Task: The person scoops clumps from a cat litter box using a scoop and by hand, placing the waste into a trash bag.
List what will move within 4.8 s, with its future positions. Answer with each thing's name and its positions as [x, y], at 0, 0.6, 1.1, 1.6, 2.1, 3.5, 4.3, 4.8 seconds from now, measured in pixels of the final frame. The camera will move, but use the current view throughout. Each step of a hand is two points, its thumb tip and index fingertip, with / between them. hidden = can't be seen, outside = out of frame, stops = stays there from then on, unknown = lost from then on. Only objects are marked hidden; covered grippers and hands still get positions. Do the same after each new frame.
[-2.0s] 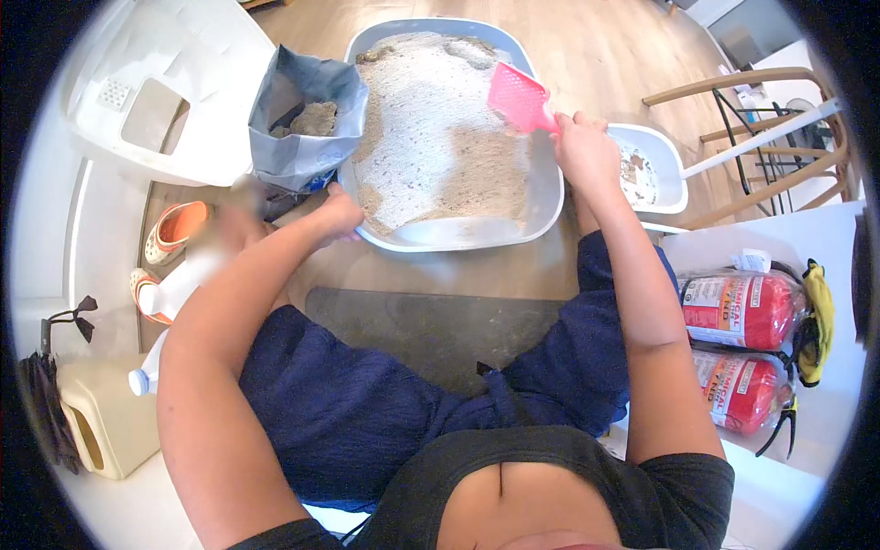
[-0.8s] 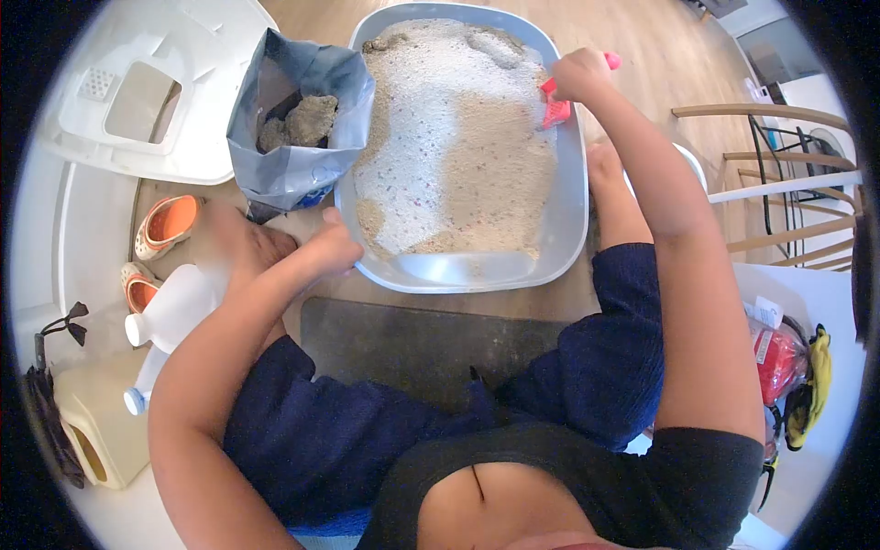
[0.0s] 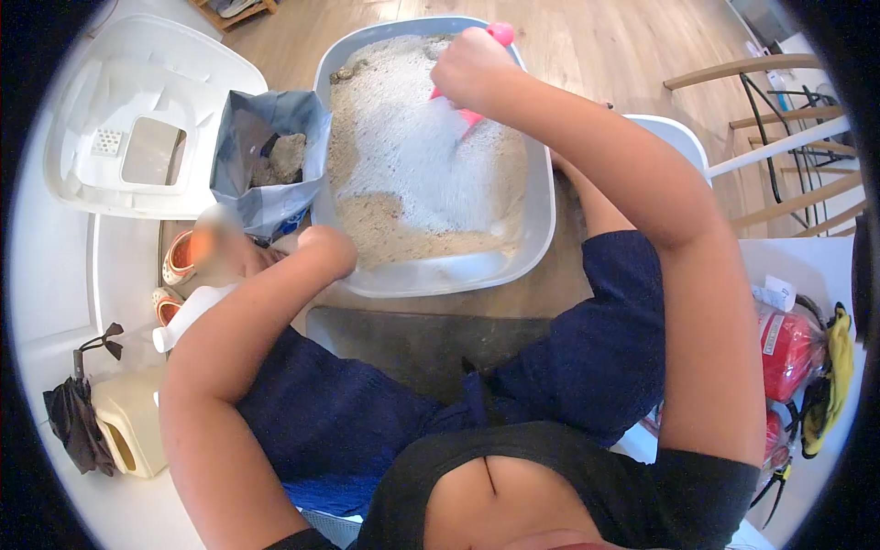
pink litter scoop: [465, 110] [513, 107] [499, 104] [464, 97] [405, 84] [471, 23] [435, 17] [458, 22]
left hand: [340, 263]/[332, 258] [322, 244]/[306, 248] [333, 261]/[332, 250] [333, 251]/[332, 247] [332, 244]/[331, 254] [325, 247]/[314, 241] [328, 256]/[320, 241] [331, 254]/[320, 260]
right hand: [469, 97]/[471, 88] [525, 103]/[527, 94] [503, 95]/[524, 94] [461, 99]/[483, 100] [436, 67]/[438, 63] [499, 23]/[501, 19] [463, 12]/[462, 8] [481, 25]/[485, 22]

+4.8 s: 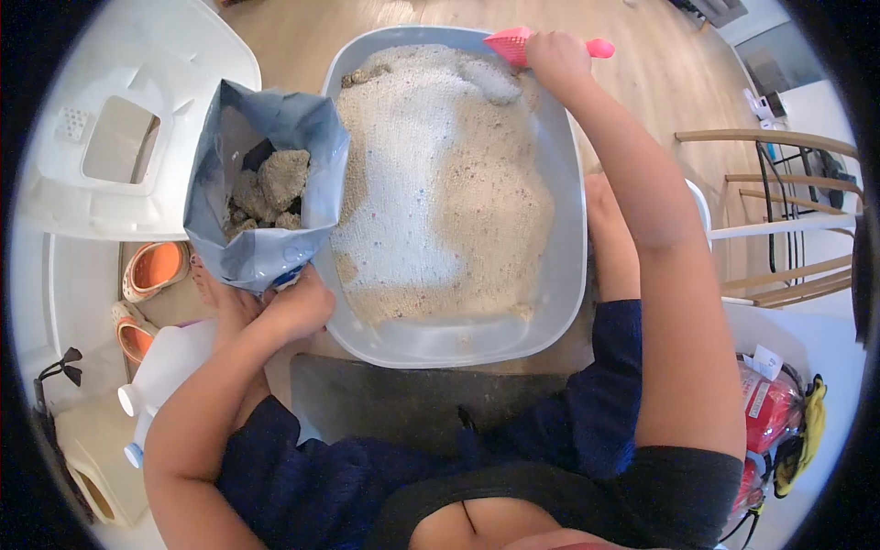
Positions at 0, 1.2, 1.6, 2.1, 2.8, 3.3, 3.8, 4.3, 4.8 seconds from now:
pink litter scoop: [514, 47] [495, 45] [490, 63] [524, 59] [514, 84] [495, 89] [515, 108] [497, 140] [488, 156]
large litter clump: [491, 81] [491, 81] [493, 112] [508, 154] stops
small litter clumps: hidden hidden hidden [478, 91] [478, 91] [478, 91] [501, 93] [503, 142] [484, 161]
left hand: [328, 303]/[314, 306] [324, 298]/[302, 276] [323, 297]/[301, 274] [328, 293]/[301, 269] [324, 298]/[301, 273] [325, 295]/[296, 269] [328, 293]/[299, 266] [325, 290]/[306, 275] [327, 294]/[321, 297]
right hand: [541, 57]/[545, 54] [500, 44]/[509, 40] [503, 52]/[511, 55] [557, 56]/[559, 56] [541, 89]/[540, 90] [511, 97]/[517, 97] [526, 114]/[531, 136] [525, 161]/[514, 182] [508, 184]/[489, 199]

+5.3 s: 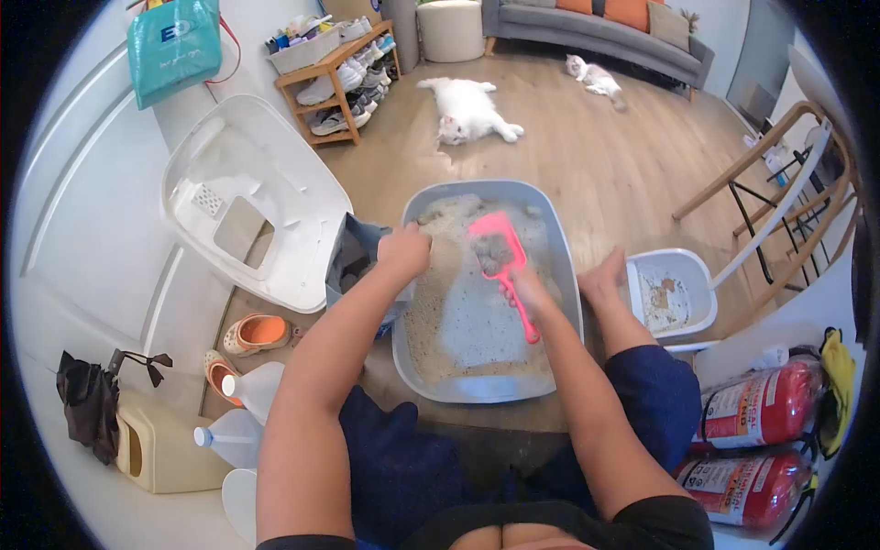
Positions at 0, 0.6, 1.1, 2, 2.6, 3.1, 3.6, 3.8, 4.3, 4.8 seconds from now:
pink litter scoop: [500, 252] [489, 258] [478, 255] [381, 260] [532, 252] [525, 277] [510, 292] [508, 292] [501, 293] [501, 293]
gray plastic trash bag: [356, 267] [377, 282] stops
large litter clump: [519, 262] [519, 262] [519, 262] [519, 262] [519, 262] [501, 270] [489, 272] [489, 272] [494, 261] [488, 250]
small litter clumps: [494, 253] [489, 257] [481, 252] [375, 279] hidden hidden hidden hidden hidden hidden
left hand: [421, 254]/[424, 252] [388, 248]/[395, 246] [355, 247]/[360, 242] [346, 242]/[349, 231] [352, 244]/[351, 231] [350, 238]/[352, 233] [349, 244]/[352, 229] [352, 240]/[353, 234] [350, 246]/[352, 234] [353, 239]/[353, 238]
right hand: [508, 272]/[499, 279] [505, 281]/[498, 289] [504, 268]/[500, 279] [424, 279]/[430, 270] [551, 263]/[555, 258] [539, 284]/[544, 288] [517, 298]/[533, 287] [482, 289]/[507, 245] [493, 270]/[498, 254] [492, 245]/[506, 229]

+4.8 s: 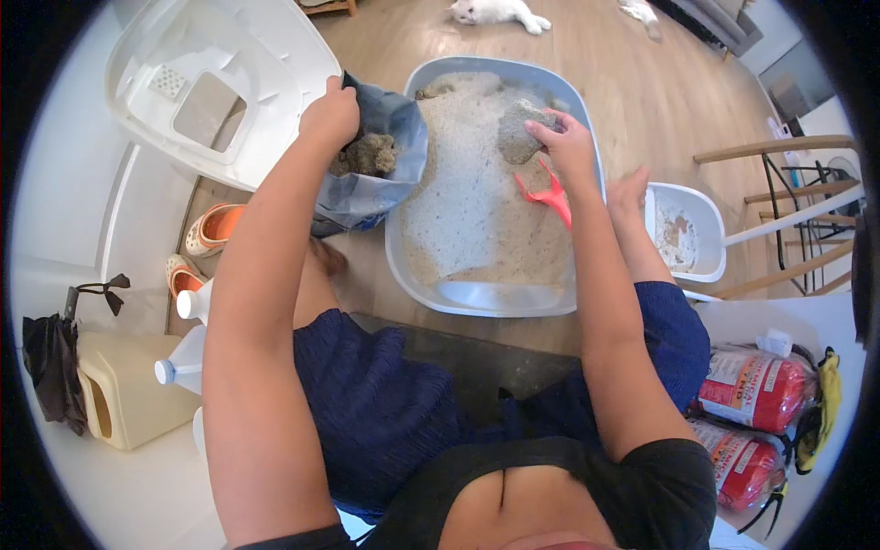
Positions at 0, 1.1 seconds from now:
large litter clump: [521, 135] [370, 152]
right hand: [527, 129]/[543, 116] [459, 177]/[462, 158]

